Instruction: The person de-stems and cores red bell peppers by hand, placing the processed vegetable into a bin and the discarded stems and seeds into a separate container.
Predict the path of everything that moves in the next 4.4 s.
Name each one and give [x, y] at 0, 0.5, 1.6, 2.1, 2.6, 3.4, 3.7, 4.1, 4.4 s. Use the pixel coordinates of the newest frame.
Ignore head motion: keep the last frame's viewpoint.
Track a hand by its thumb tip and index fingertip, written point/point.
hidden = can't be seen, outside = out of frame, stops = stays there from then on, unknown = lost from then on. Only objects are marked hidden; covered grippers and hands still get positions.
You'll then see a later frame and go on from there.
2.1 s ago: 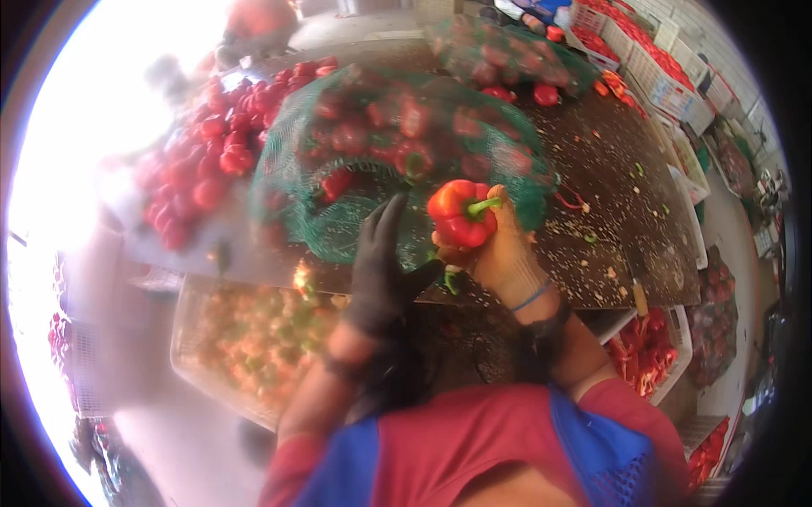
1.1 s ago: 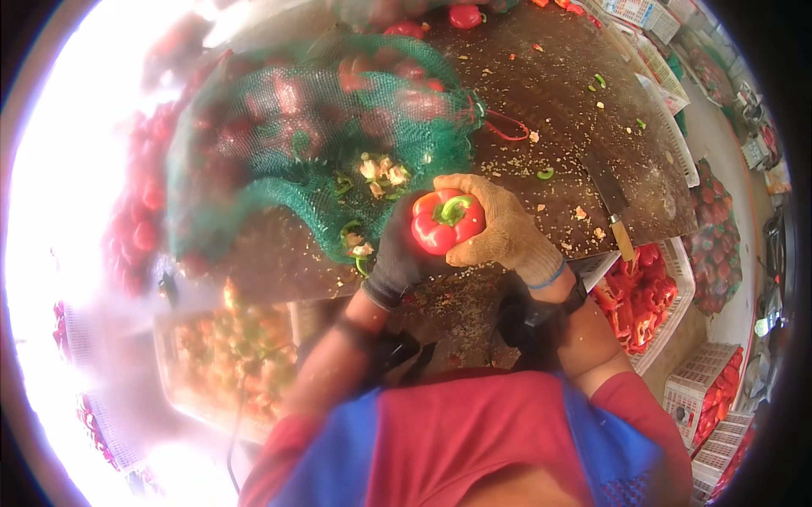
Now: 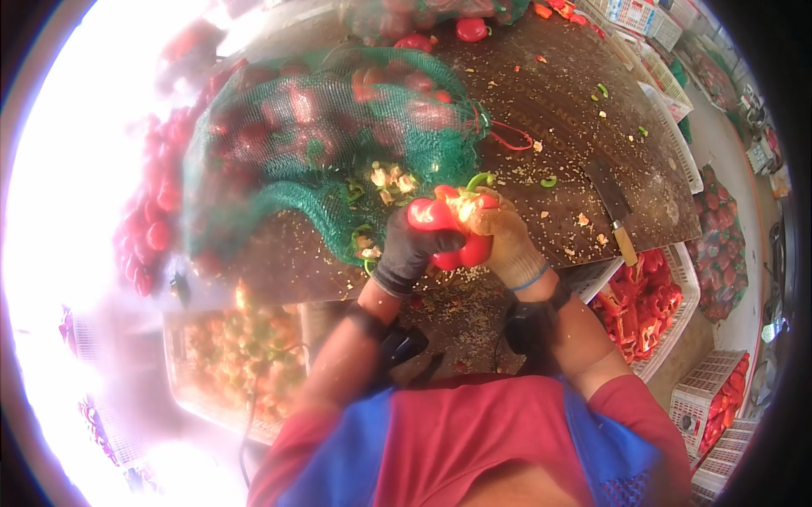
red bell pepper: [453, 224] [437, 219] [428, 201] [434, 197] [423, 197] [425, 196] [417, 202] [441, 212] [440, 214]
pale pepper core with green stem: hidden hidden hidden hidden hidden [435, 205] [468, 159] [404, 156] [404, 156]
left hand: [462, 238]/[450, 209] [464, 236]/[431, 213] [407, 196]/[436, 177] [427, 200]/[438, 188] [426, 210]/[431, 201] [416, 210]/[427, 194] [396, 208]/[417, 192] [428, 228]/[418, 195] [426, 239]/[424, 193]
right hand: [474, 216]/[462, 192] [465, 216]/[461, 192] [460, 211]/[464, 175] [437, 219]/[445, 212] [430, 227]/[423, 206] [446, 199]/[446, 193] [483, 164]/[475, 156] [444, 215]/[438, 175] [453, 198]/[445, 174]

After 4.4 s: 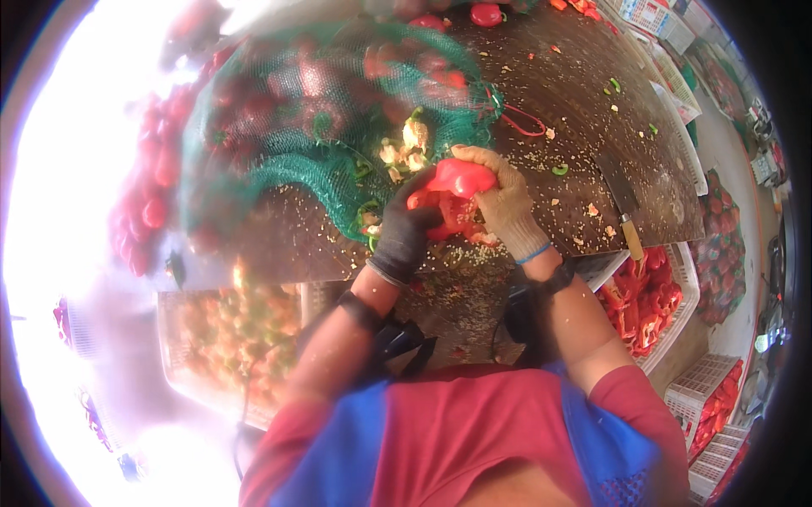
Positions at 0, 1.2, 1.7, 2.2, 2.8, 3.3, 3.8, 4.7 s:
red bell pepper: [453, 194] [474, 175] [654, 265] hidden hidden hidden hidden hidden
red bell pepper: hidden hidden hidden hidden hidden hidden [355, 206] [467, 194]
green mesh bag of peppers: [336, 117] [336, 117] [336, 117] [328, 117] [297, 127] [333, 118] stops
left hand: [437, 219]/[436, 172] [458, 209]/[448, 143] [429, 208]/[440, 195] [351, 152]/[348, 128] [259, 259]/[263, 243] [259, 151]/[247, 147] [353, 234]/[349, 161] [477, 233]/[447, 176]
right hand: [467, 179]/[460, 153] [484, 177]/[469, 169] [666, 273]/[680, 262] [479, 185]/[467, 171] [397, 197]/[390, 180] [370, 237]/[359, 220] [398, 209]/[371, 220] [477, 229]/[457, 161]

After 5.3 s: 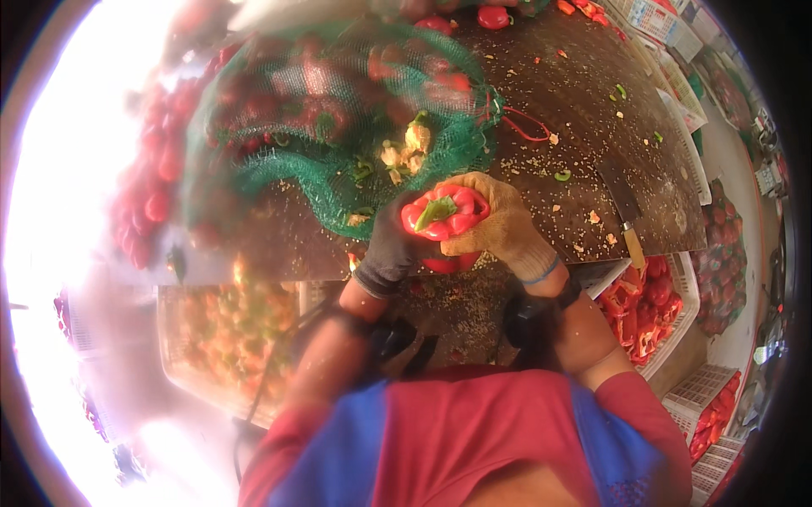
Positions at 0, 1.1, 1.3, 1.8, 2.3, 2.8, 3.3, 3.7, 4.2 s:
red bell pepper: [445, 217] [426, 208] [423, 209] [429, 196] [436, 208] [422, 199] [445, 190] [436, 220] [432, 215]
left hand: [455, 247]/[438, 200] [429, 210]/[417, 194] [430, 219]/[412, 193] [441, 219]/[412, 180] [429, 223]/[433, 176] [358, 201]/[359, 162] [401, 203]/[392, 174] [406, 210]/[424, 158] [416, 194]/[406, 167]
right hand: [444, 244]/[439, 195] [447, 217]/[431, 181] [457, 207]/[437, 179] [430, 204]/[433, 148] [449, 190]/[438, 168] [497, 146]/[492, 139] [509, 144]/[504, 135] [451, 197]/[430, 176] [437, 202]/[442, 177]

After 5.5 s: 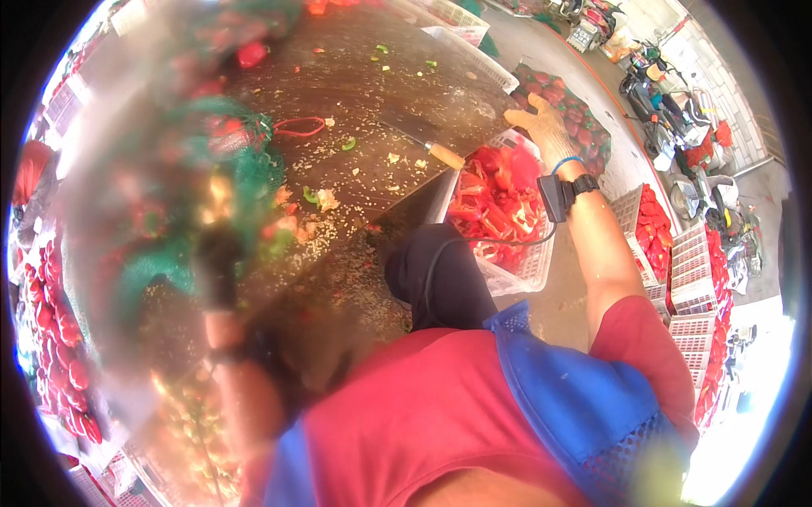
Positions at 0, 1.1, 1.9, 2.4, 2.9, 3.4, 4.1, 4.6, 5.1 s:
red bell pepper: hidden hidden hidden [231, 243] [250, 212] [226, 240] [240, 234] [242, 236] [214, 222]
green mesh bag of peppers: [171, 203] [140, 230] [119, 237] [154, 209] stops
left hand: [224, 235]/[228, 235] [202, 309]/[198, 305] [169, 224]/[160, 222] [232, 260]/[215, 213] [263, 232]/[237, 200] [245, 260]/[212, 234] [249, 243]/[226, 218] [240, 246]/[226, 220] [232, 229]/[200, 221]
right hand: [502, 111]/[518, 94] [231, 242]/[224, 235] [235, 247]/[228, 238] [247, 237]/[208, 234] [266, 224]/[239, 184] [240, 253]/[214, 224] [252, 226]/[230, 205] [257, 201]/[237, 198] [240, 201]/[237, 207]

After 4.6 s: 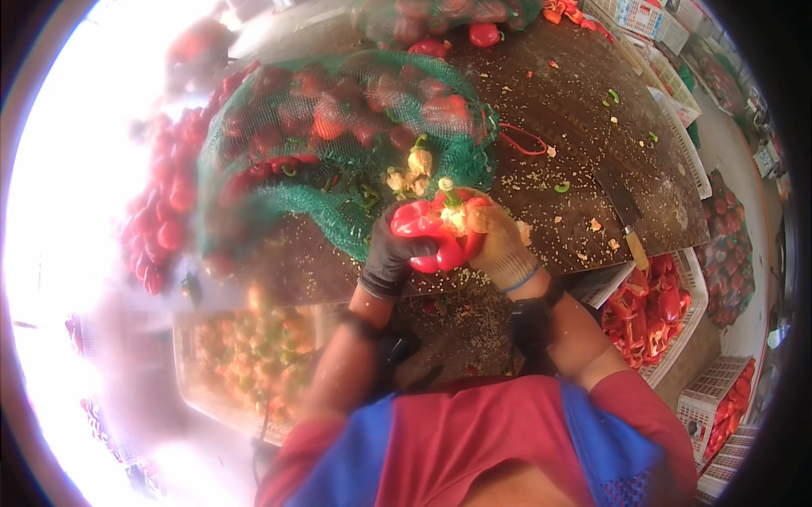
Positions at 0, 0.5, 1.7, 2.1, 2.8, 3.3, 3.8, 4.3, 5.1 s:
red bell pepper: [439, 232] [415, 200] [441, 206] [442, 201] [444, 200] [409, 200] [433, 196] [447, 201] [435, 207]
left hand: [436, 245]/[427, 203] [429, 215]/[402, 193] [456, 231]/[437, 207] [460, 234]/[447, 213] [447, 232]/[437, 206] [398, 217]/[384, 184] [420, 214]/[420, 175] [437, 231]/[420, 180] [410, 210]/[387, 171]
right hand: [473, 210]/[449, 189] [455, 198]/[444, 196] [459, 196]/[447, 190] [476, 187]/[451, 180] [466, 194]/[448, 191] [461, 218]/[466, 158] [449, 225]/[455, 155] [474, 211]/[458, 159] [442, 221]/[448, 165]

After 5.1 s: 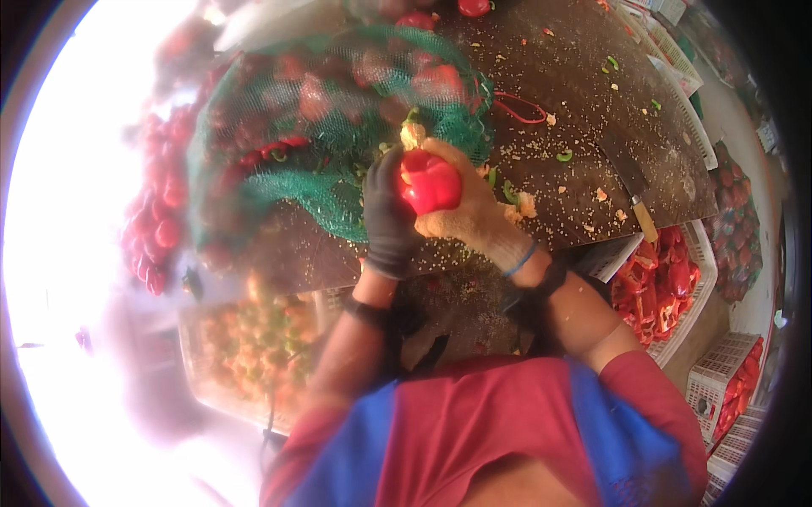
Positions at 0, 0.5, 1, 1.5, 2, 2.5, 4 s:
red bell pepper: [430, 181] [425, 193] [441, 200] [437, 189] [425, 173] [435, 169] [688, 271]
left hand: [404, 186]/[376, 147] [404, 188]/[401, 169] [415, 192]/[410, 172] [385, 179]/[386, 166] [413, 191]/[419, 187] [404, 182]/[386, 154] [430, 209]/[439, 194]
right hand: [438, 196]/[441, 136] [448, 186]/[433, 150] [447, 201]/[432, 179] [452, 190]/[446, 170] [437, 185]/[447, 145] [459, 176]/[466, 128] [716, 266]/[727, 248]

